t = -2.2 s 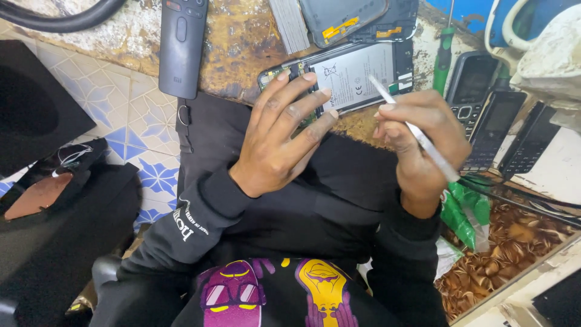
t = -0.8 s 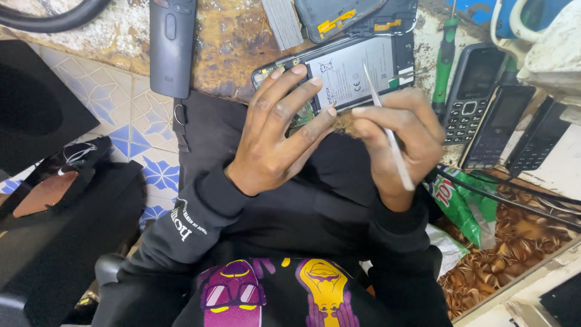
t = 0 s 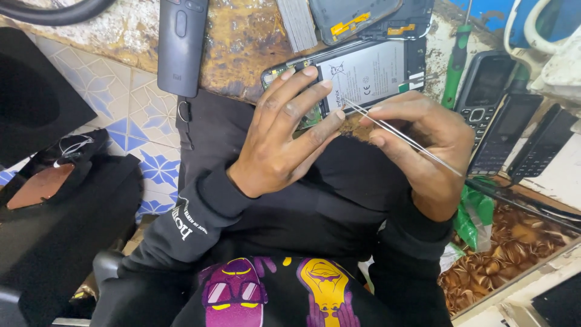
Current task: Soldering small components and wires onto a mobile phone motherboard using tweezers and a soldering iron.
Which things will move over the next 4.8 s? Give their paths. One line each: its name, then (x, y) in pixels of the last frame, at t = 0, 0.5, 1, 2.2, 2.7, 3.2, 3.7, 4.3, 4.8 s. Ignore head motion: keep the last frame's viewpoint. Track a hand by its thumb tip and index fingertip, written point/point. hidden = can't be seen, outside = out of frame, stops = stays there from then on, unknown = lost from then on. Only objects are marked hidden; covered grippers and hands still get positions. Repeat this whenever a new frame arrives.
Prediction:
silver metal tweezers: (404, 138) (404, 136) (407, 143) (394, 106) (382, 105) (383, 103) (385, 101) (390, 99) (402, 100)
right hand: (371, 131)/(372, 114) (371, 128)/(372, 114) (372, 131)/(371, 127) (362, 111)/(361, 97) (354, 103)/(347, 103) (356, 102)/(346, 103) (356, 104)/(348, 101) (354, 105)/(353, 99) (414, 146)/(387, 86)

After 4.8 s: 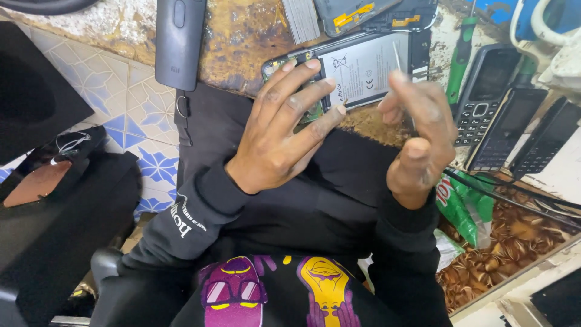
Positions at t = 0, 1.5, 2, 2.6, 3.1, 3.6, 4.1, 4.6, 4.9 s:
silver metal tweezers: (405, 95) (390, 118) (395, 115) (415, 138) (431, 137) (403, 154) (375, 155) stops
right hand: (417, 142)/(390, 82) (366, 116)/(355, 106) (378, 114)/(359, 106) (436, 158)/(387, 113) (494, 158)/(417, 123) (403, 165)/(399, 137) (375, 162)/(374, 142) (380, 160)/(380, 139) (380, 155)/(381, 137)

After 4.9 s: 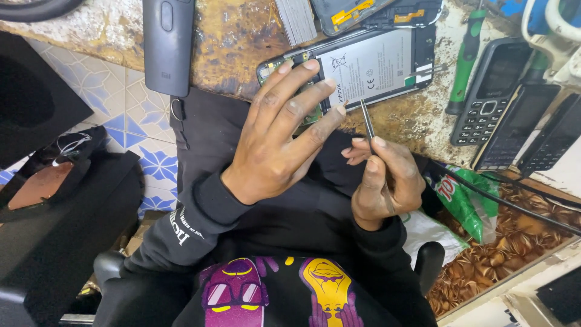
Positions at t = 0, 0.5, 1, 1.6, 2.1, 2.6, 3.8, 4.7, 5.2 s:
silver metal tweezers: (377, 157) (376, 158) (374, 159) (373, 162) (363, 159) (364, 160) (409, 165) (383, 132) (379, 129)
right hand: (378, 159)/(379, 140) (376, 161)/(378, 143) (372, 163)/(374, 145) (372, 164)/(374, 147) (362, 165)/(362, 149) (365, 167)/(365, 147) (396, 132)/(402, 106) (343, 97)/(351, 89) (338, 93)/(354, 89)

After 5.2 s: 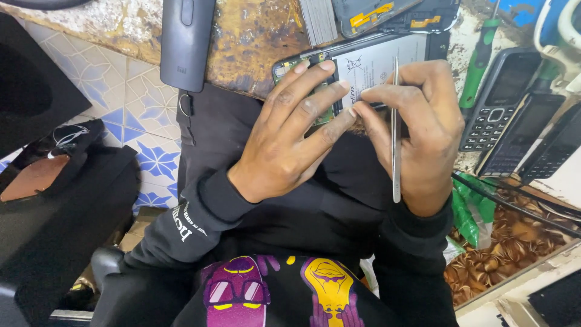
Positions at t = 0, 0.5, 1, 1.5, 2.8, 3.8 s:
silver metal tweezers: (396, 131) (401, 132) (428, 148) (407, 157) stops
right hand: (356, 94)/(373, 90) (368, 92)/(375, 89) (408, 125)/(403, 102) (375, 130)/(386, 126) (368, 132)/(379, 129) (370, 127)/(383, 123)

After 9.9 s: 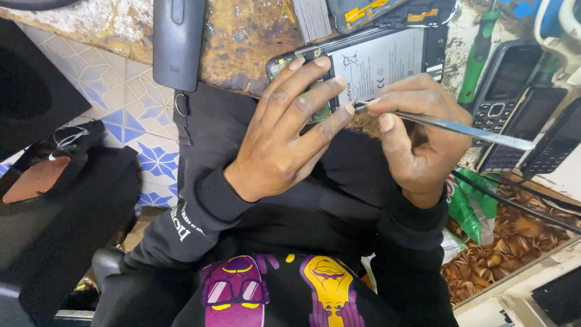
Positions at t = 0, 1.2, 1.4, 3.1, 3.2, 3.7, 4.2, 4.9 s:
silver metal tweezers: (445, 124) (474, 97) (438, 100) (368, 206) (368, 206) hidden hidden hidden
left hand: (338, 124)/(348, 107) (341, 126)/(349, 111) (336, 129)/(343, 120) (284, 139)/(285, 125) (295, 140)/(298, 126) (321, 156)/(323, 141) stops
right hand: (387, 113)/(372, 104) (433, 103)/(457, 87) (431, 91)/(482, 60) unknown

